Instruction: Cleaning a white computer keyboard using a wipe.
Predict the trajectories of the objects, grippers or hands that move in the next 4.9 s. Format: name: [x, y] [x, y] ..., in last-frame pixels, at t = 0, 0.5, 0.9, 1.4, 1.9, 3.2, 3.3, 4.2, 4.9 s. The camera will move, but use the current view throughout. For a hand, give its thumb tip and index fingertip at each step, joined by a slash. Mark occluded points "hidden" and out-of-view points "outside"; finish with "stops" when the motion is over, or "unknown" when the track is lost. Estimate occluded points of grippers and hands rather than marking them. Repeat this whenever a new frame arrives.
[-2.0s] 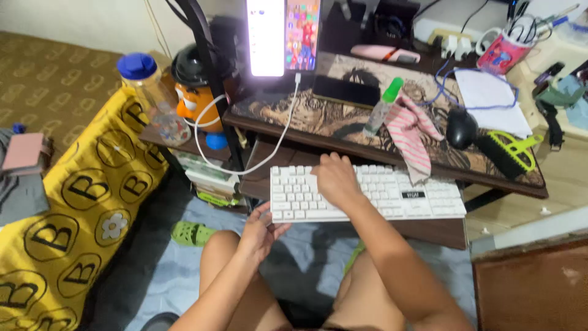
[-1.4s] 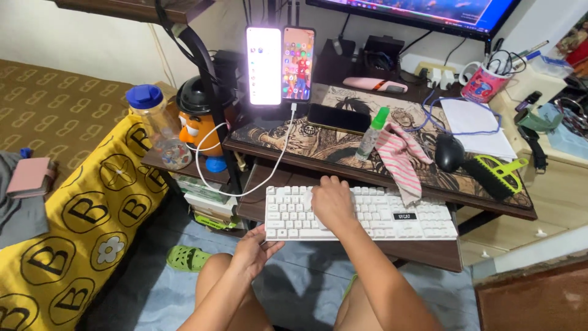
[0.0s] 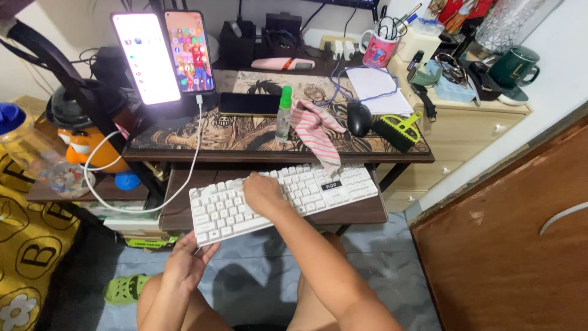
white computer keyboard: [285, 200] [281, 203] [278, 201] [275, 210] stops
white wipe: [265, 175] [232, 177] [260, 180] [248, 196] [242, 204] [234, 218] [234, 218] [247, 197] [249, 197]
left hand: [195, 237]/[201, 229] [194, 235]/[205, 225] [191, 231]/[202, 224] [242, 193]/[250, 184] [232, 201]/[240, 193] [226, 214]/[232, 204] [226, 214]/[233, 204] [238, 190]/[247, 182] [238, 192]/[245, 187]
right hand: [248, 187]/[251, 190] [253, 176]/[253, 174] [279, 170]/[276, 170] [262, 192]/[258, 181] [339, 127]/[358, 107] [343, 122]/[353, 106] [343, 123]/[352, 107] [342, 120]/[353, 103] [347, 119]/[360, 99]

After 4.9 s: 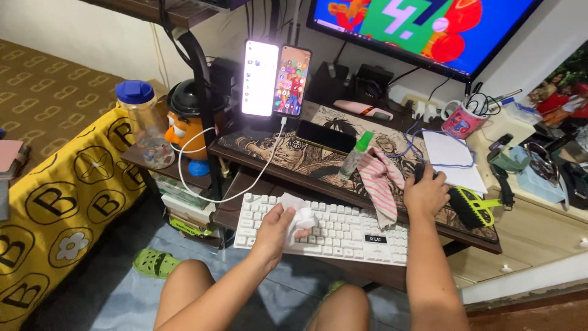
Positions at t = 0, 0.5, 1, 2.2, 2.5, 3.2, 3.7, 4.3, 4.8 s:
white wipe: [300, 217] [295, 194] [312, 186] [327, 196] [325, 198] [321, 204] stops
left hand: [292, 209]/[300, 207] [289, 194]/[297, 191] [306, 190]/[309, 185] [281, 244]/[286, 208] [278, 218]/[276, 192] [251, 75]/[230, 62] [247, 93]/[239, 77] [253, 103]/[243, 103] [262, 111]/[241, 100]
right hand: [410, 178]/[428, 163] [411, 173]/[432, 162] [311, 199]/[316, 181] [325, 198]/[330, 191] [309, 205]/[306, 198] [318, 208]/[318, 200] stops

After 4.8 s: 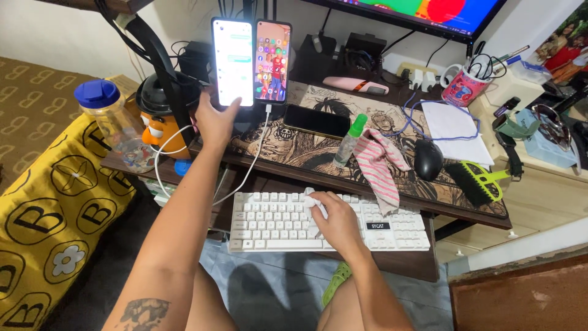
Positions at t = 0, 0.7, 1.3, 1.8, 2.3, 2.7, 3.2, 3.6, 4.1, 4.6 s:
white wipe: [313, 201] [326, 198] [327, 201] [322, 197] [349, 203] [355, 199] [348, 202] [341, 202] [333, 220] [345, 237]
left hand: [239, 99]/[214, 88] [239, 125]/[214, 107] [290, 258]/[296, 209] [288, 254]/[296, 211] [283, 254]/[289, 210] stops
right hand: [313, 206]/[311, 196] [328, 200]/[330, 191] [330, 208]/[328, 204] [320, 206]/[323, 197] [350, 208]/[354, 201] [357, 205]/[357, 203] [346, 217]/[342, 209] [337, 222]/[334, 213] [336, 235]/[330, 229] [345, 236]/[342, 234]

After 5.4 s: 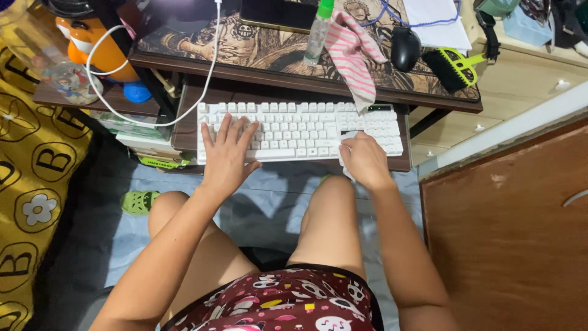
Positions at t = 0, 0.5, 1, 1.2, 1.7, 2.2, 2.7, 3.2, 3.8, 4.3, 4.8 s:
white computer keyboard: [300, 132] [302, 130] [299, 131] [298, 131] [303, 130] [294, 131] [292, 135] [293, 134] [290, 136] [292, 136] [291, 141]
white wipe: [346, 161] [348, 151] [335, 156] [331, 166] [330, 162] [371, 160] [352, 161] [336, 149] [348, 125] [345, 122] [345, 132]
left hand: [257, 166]/[255, 123] [253, 166]/[242, 122] [248, 165]/[234, 123] [247, 164]/[235, 123] [247, 161]/[231, 121] [242, 166]/[223, 127] [265, 168]/[251, 127] [275, 167]/[265, 128] [284, 181]/[279, 138] [284, 169]/[286, 130] [303, 178]/[301, 131]
right hand: [343, 146]/[343, 143] [343, 147]/[347, 142] [327, 131]/[336, 129] [323, 131]/[336, 140] [329, 141]/[341, 146] [388, 143]/[384, 146] [353, 156]/[358, 149] [332, 156]/[337, 153] [346, 128]/[346, 118] [339, 128]/[349, 120] [351, 135]/[355, 128]

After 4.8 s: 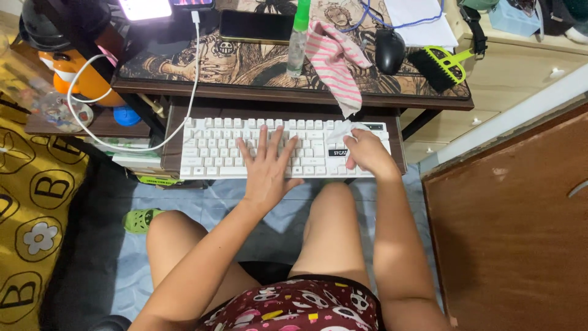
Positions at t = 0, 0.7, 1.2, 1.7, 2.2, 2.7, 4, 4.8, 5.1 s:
white wipe: [341, 133] [349, 126] [350, 140] [350, 145] [352, 160] [324, 158] [352, 182] [341, 156] [350, 160]
left hand: [300, 184]/[294, 138] [310, 178]/[302, 131] [311, 179]/[299, 132] [310, 178]/[295, 132] [310, 179]/[296, 133] [305, 178]/[296, 135] [308, 176]/[300, 144] [306, 177]/[294, 137] [304, 178]/[293, 135]
right hand: [346, 137]/[351, 128] [343, 135]/[351, 129] [341, 149]/[360, 138] [344, 157]/[356, 149] [355, 172]/[358, 162] [320, 173]/[321, 159] [354, 186]/[353, 172] [348, 158]/[351, 156] [347, 162]/[356, 155]

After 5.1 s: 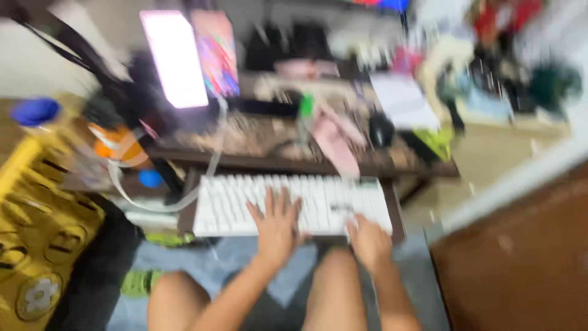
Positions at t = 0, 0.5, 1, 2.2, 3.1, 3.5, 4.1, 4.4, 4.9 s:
white wipe: [350, 221] [353, 215] [358, 216] [349, 190] [356, 219] [355, 229] [387, 236] [351, 246] [383, 207]
left hand: [306, 237]/[297, 197] [313, 235]/[302, 195] [312, 239]/[302, 200] [310, 236]/[300, 197] [311, 234]/[298, 197] [310, 235]/[299, 198] [338, 231]/[332, 203] [341, 236]/[340, 231] [326, 238]/[329, 239]
right hand: [347, 222]/[355, 216] [352, 219]/[361, 216] [362, 216]/[364, 207] [348, 194]/[349, 195] [352, 224]/[354, 223] [357, 229]/[360, 231] [402, 237]/[389, 225] [362, 242]/[356, 236] [385, 207]/[387, 200]

